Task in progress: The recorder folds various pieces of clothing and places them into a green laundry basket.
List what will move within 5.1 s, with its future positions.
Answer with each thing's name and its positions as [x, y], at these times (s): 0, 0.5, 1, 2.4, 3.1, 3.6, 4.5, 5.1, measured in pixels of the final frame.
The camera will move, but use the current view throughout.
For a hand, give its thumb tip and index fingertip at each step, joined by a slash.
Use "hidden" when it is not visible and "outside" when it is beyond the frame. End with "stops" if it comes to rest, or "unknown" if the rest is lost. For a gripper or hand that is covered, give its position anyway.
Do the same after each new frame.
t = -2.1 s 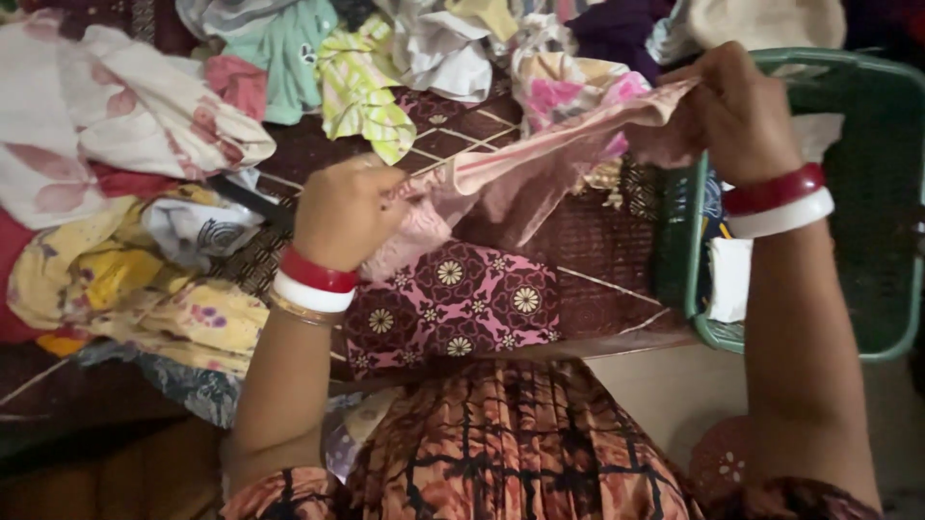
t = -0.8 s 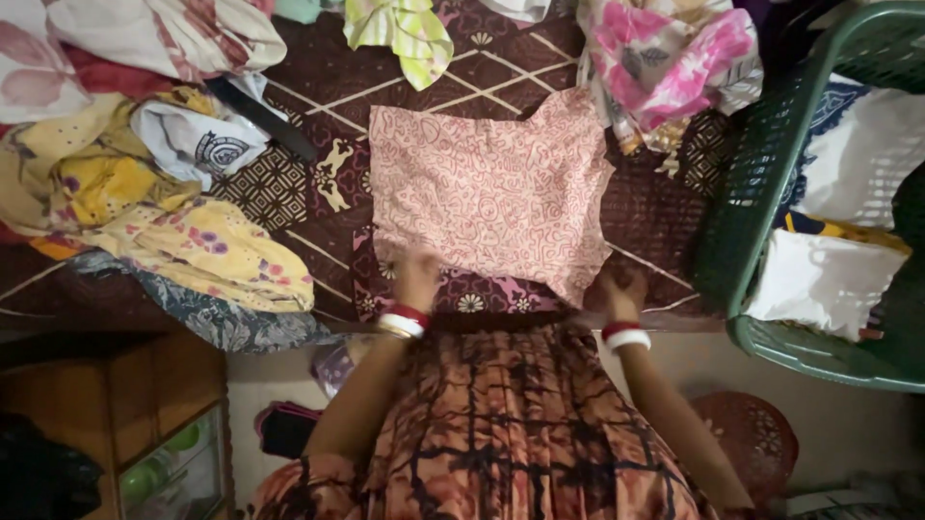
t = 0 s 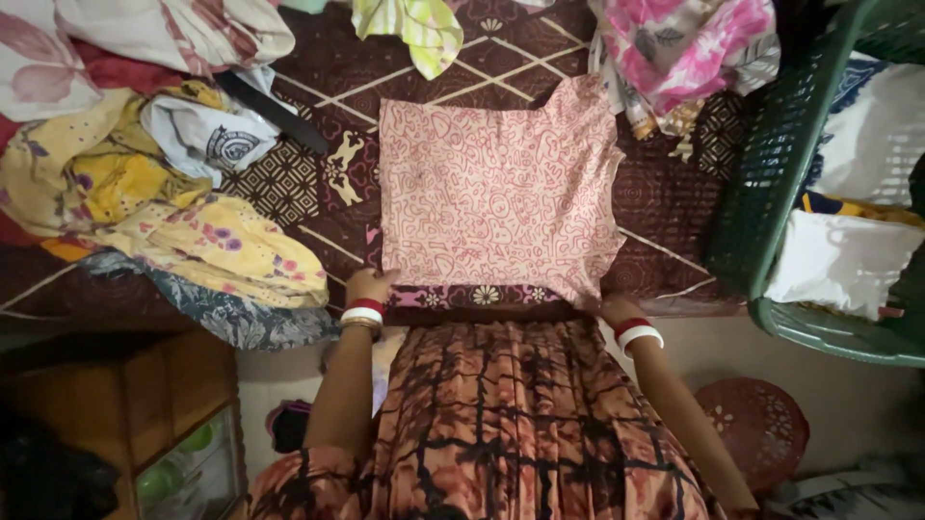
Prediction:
pink patterned T-shirt: [500, 195] [503, 206] [520, 203] [509, 229] [508, 228] [504, 199] [532, 193] [559, 201]
left hand: [397, 268]/[385, 279] [422, 162]/[416, 138] [416, 135]/[408, 118] [445, 228]/[430, 183] [417, 272]/[416, 275] [382, 208]/[409, 212] [469, 184]/[460, 171] [527, 279]/[526, 262]
right hand: [591, 302]/[601, 307] [624, 190]/[638, 185] [640, 161]/[657, 141] [574, 264]/[594, 223] [599, 286]/[589, 287] [614, 205]/[596, 202] [624, 212]/[589, 214] [597, 220]/[600, 188]

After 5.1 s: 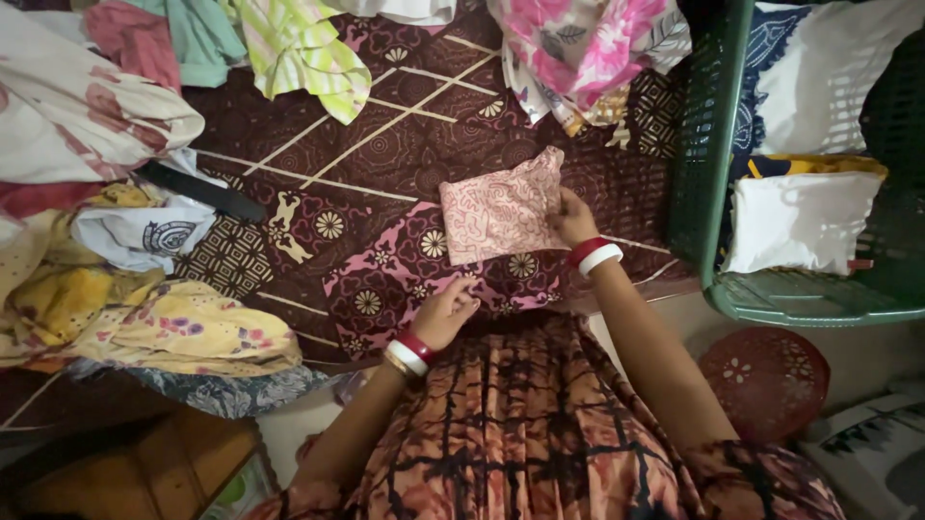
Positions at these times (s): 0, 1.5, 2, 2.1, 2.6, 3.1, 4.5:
pink patterned T-shirt: [503, 211] [496, 225] [499, 225] [498, 227] [503, 253] [685, 265] [812, 61]
left hand: [478, 301]/[476, 283] [456, 285]/[454, 274] [462, 230]/[447, 207] [464, 239]/[454, 222] [483, 257]/[487, 251] [593, 277]/[593, 244] [763, 90]/[759, 22]
right hand: [546, 220]/[542, 188] [491, 312]/[487, 290] [518, 262]/[512, 260] [514, 258]/[507, 258] [536, 254]/[532, 223] [704, 282]/[674, 223] [865, 61]/[886, 29]

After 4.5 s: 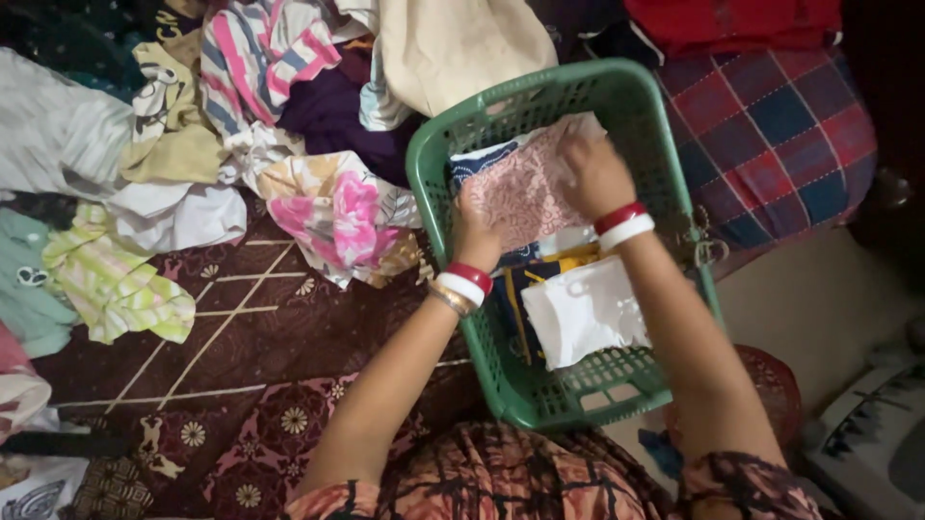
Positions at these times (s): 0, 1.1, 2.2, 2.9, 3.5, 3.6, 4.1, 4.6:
red polo shirt with navy collar: [734, 23] outside [214, 467] [205, 476] [311, 469] [300, 465] [283, 464] outside
left hand: [505, 219]/[471, 178] [377, 324]/[376, 307] [239, 483]/[224, 459] [81, 510]/[33, 510] [269, 469]/[270, 443] [230, 460]/[239, 448] outside/[187, 506] outside
right hand: [564, 172]/[561, 149] [780, 5]/outside [315, 442]/[310, 352] [342, 400]/[309, 356] [378, 496]/[310, 435] [398, 479]/[323, 418] [368, 393]/[359, 370] [427, 467]/[388, 451]

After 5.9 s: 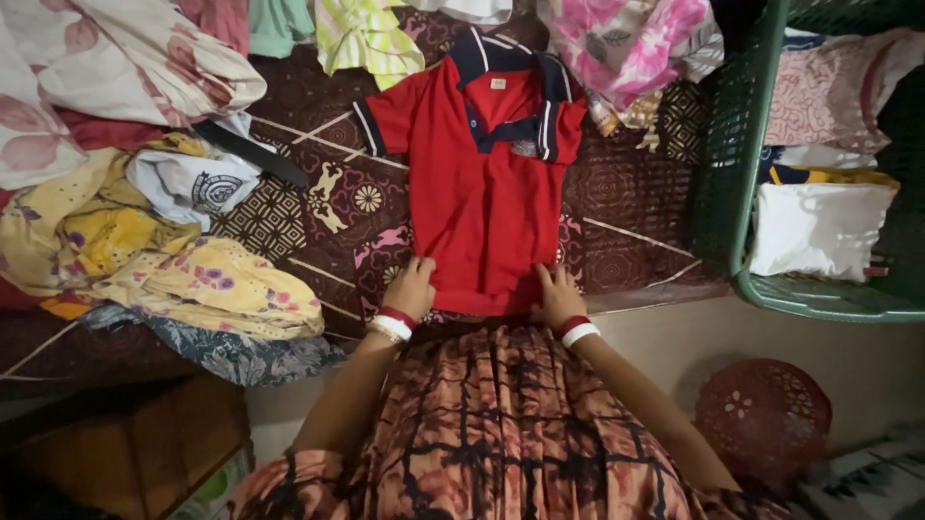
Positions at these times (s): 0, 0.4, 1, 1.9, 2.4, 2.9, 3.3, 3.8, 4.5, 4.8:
red polo shirt with navy collar: [484, 188] [488, 172] outside [472, 219] [466, 227] [476, 228] [471, 217] [474, 216] [465, 199] [475, 212]
left hand: [426, 282]/[431, 267] [389, 250]/[391, 250] outside [403, 342]/[399, 344] [459, 183]/[464, 178] [462, 183]/[462, 185] [480, 174]/[479, 175] [483, 168]/[484, 165] [483, 159]/[482, 151] [482, 166]/[473, 157]
right hand: [532, 312]/[539, 261] [644, 231]/[633, 217] outside [559, 323]/[564, 326] [510, 213]/[507, 207] [504, 198]/[519, 192] [486, 180]/[507, 170] [495, 173]/[504, 165] [493, 163]/[506, 148] [501, 168]/[513, 160]

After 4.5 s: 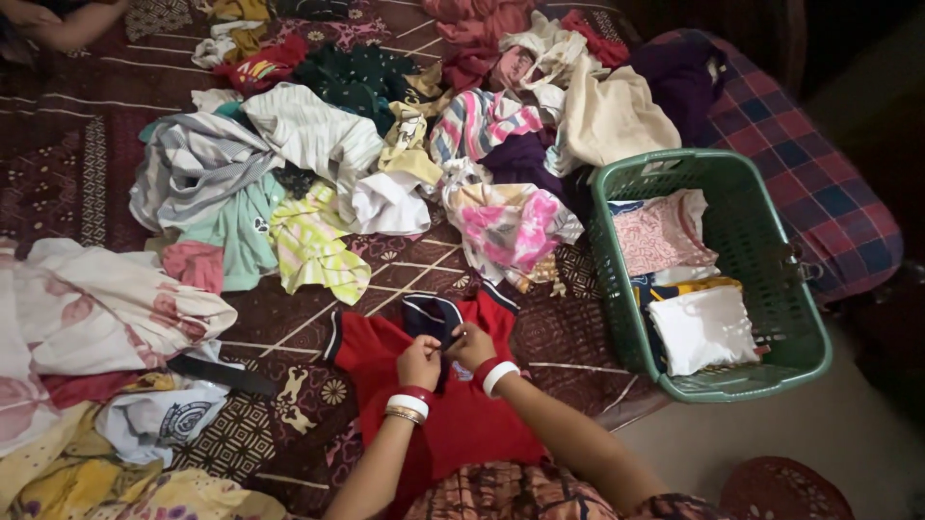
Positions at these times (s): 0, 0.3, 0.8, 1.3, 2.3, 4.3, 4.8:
red polo shirt with navy collar: [431, 387] [444, 397] [441, 415] [438, 412] [436, 409] [319, 361] [327, 404]
left hand: [437, 349]/[435, 343] [439, 355]/[429, 350] [372, 360]/[373, 348] [335, 366]/[323, 355] [373, 352]/[366, 344] [169, 414]/[167, 402] [458, 482]/[453, 473]
right hand: [448, 350]/[456, 336] [457, 353]/[465, 343] [493, 347]/[484, 337] [554, 328]/[559, 334] [470, 338]/[470, 324] unknown

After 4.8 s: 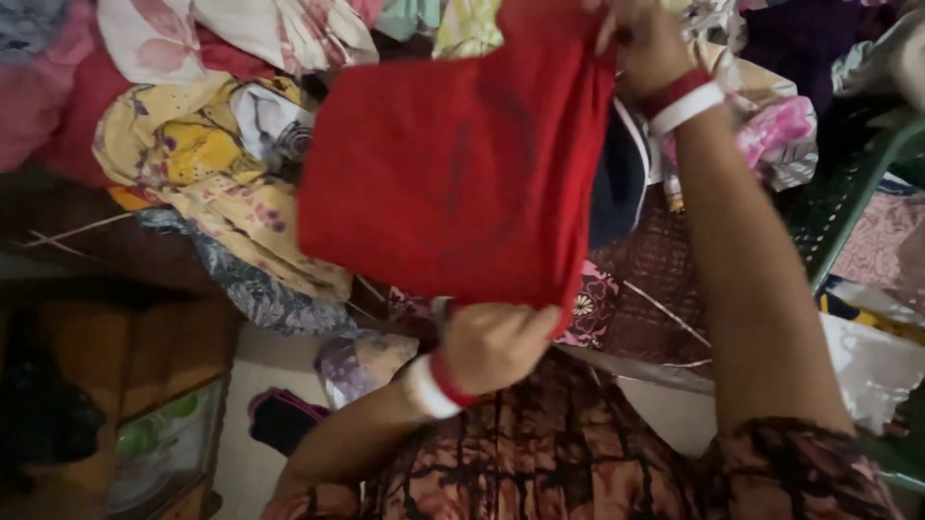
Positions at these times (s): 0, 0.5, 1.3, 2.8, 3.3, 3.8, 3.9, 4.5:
red polo shirt with navy collar: [460, 170] [501, 227] [516, 231] [527, 205] [527, 216] [523, 231] [526, 232] [522, 249]
left hand: [553, 321]/[551, 310] [594, 382]/[619, 363] [429, 299]/[439, 274] [417, 228]/[398, 212] [419, 233]/[404, 238] [424, 191]/[414, 176] [436, 177]/[434, 157] [438, 182]/[442, 171]
right hand: [623, 35]/[604, 19] [648, 197]/[630, 180] [607, 359]/[606, 359] [615, 278]/[660, 271] [627, 294]/[636, 300] [665, 249]/[688, 243] [651, 215]/[661, 203] [639, 216]/[637, 202]

